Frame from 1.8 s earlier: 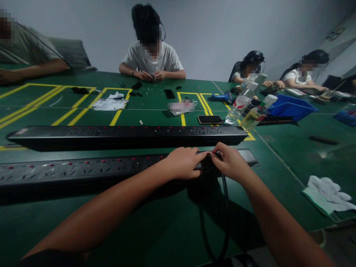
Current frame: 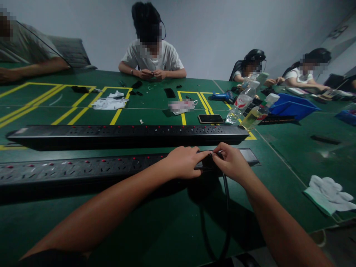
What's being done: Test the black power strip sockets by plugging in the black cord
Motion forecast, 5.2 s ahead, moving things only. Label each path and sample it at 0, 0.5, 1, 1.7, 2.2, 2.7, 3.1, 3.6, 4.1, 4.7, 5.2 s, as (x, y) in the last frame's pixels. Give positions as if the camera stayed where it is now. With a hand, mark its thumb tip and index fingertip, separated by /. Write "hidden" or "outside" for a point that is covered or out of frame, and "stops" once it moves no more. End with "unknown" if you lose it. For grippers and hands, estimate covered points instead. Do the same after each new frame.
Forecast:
black power cord with plug: (226, 187) (230, 183) (208, 187) (211, 195) (220, 191) (224, 192) (224, 191) (231, 190) (231, 190) (246, 188) (246, 186)
long black power strip: (125, 168) (125, 166) (125, 167) (123, 168) (127, 167) (127, 168) (127, 168) (130, 167) (130, 160) (134, 161) (135, 160)
left hand: (202, 170)/(211, 152) (203, 171)/(211, 152) (201, 169)/(206, 146) (189, 173)/(197, 152) (187, 174)/(190, 156) (195, 175)/(203, 152) (200, 174)/(208, 154) (201, 173)/(207, 151) (195, 165)/(202, 146) (207, 165)/(215, 145) (211, 164)/(218, 146)
right hand: (213, 154)/(214, 155) (224, 147)/(227, 146) (203, 155)/(205, 155) (202, 155)/(202, 156) (207, 155)/(209, 156) (212, 152)/(213, 156) (223, 154)/(217, 150) (218, 170)/(212, 152) (226, 161)/(221, 144) (222, 150)/(221, 146) (221, 151)/(221, 146)

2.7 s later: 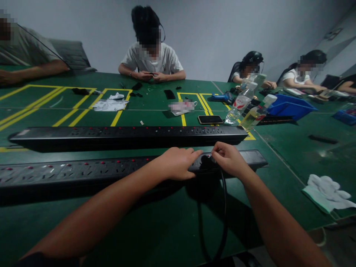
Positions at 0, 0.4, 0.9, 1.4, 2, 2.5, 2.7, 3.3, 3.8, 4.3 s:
black power cord with plug: (225, 189) (224, 189) (231, 187) (231, 187) (245, 185) (245, 183) (246, 184) (255, 181) (229, 186) (227, 192)
long black power strip: (129, 168) (129, 168) (131, 167) (131, 161) (135, 162) (136, 161) (136, 161) (135, 162) (133, 161) (130, 161)
left hand: (196, 175)/(204, 152) (201, 174)/(208, 154) (201, 173)/(207, 151) (195, 165)/(202, 146) (207, 165)/(214, 146) (211, 164)/(218, 146) (211, 164)/(219, 146) (210, 164)/(217, 144) (204, 164)/(208, 144) (203, 164)/(208, 144)
right hand: (212, 152)/(213, 156) (223, 153)/(217, 150) (218, 170)/(212, 152) (226, 161)/(221, 144) (221, 150)/(220, 146) (221, 151)/(220, 146) (221, 150)/(222, 148) (231, 143)/(233, 139) (210, 150)/(212, 150) (211, 150)/(213, 149)

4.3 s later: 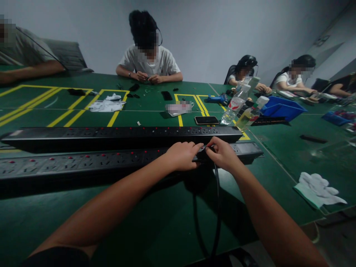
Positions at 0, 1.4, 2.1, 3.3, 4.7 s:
black power cord with plug: (218, 185) (217, 181) (217, 180) (213, 180) (225, 184)
left hand: (199, 162)/(203, 143) (199, 163)/(206, 145) (200, 162)/(205, 145) (200, 163)/(205, 145) (188, 164)/(193, 145)
right hand: (206, 149)/(208, 149) (206, 148)/(208, 148) (206, 148)/(208, 148) (210, 145)/(213, 144) (219, 137)/(220, 136)

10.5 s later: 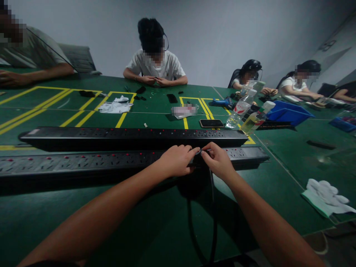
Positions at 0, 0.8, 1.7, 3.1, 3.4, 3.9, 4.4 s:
black power cord with plug: (213, 189) (222, 187) (199, 189) (220, 188) (220, 188) (219, 191) (219, 191)
long black power strip: (131, 163) (131, 162) (130, 163) (137, 162) (141, 162) stops
left hand: (194, 167)/(200, 148) (194, 168)/(201, 149) (186, 168)/(191, 148) (187, 169)/(196, 150) (192, 169)/(199, 149) (202, 168)/(207, 151) (201, 168)/(207, 150)
right hand: (202, 152)/(203, 152) (212, 144)/(213, 143) (192, 153)/(193, 152) (215, 167)/(212, 149) (222, 147)/(217, 144) (210, 152)/(212, 152) (210, 153)/(212, 153)

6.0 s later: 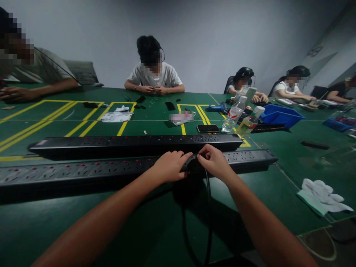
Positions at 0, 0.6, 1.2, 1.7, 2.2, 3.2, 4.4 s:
black power cord with plug: (209, 191) (204, 192) (205, 191) (205, 192) (205, 192) (201, 192) (194, 194)
right hand: (198, 155)/(199, 155) (195, 157)/(197, 157) (195, 156)/(198, 157) (195, 156)/(198, 158) (195, 157)/(198, 157) (189, 156)/(191, 154) (193, 170)/(193, 153)

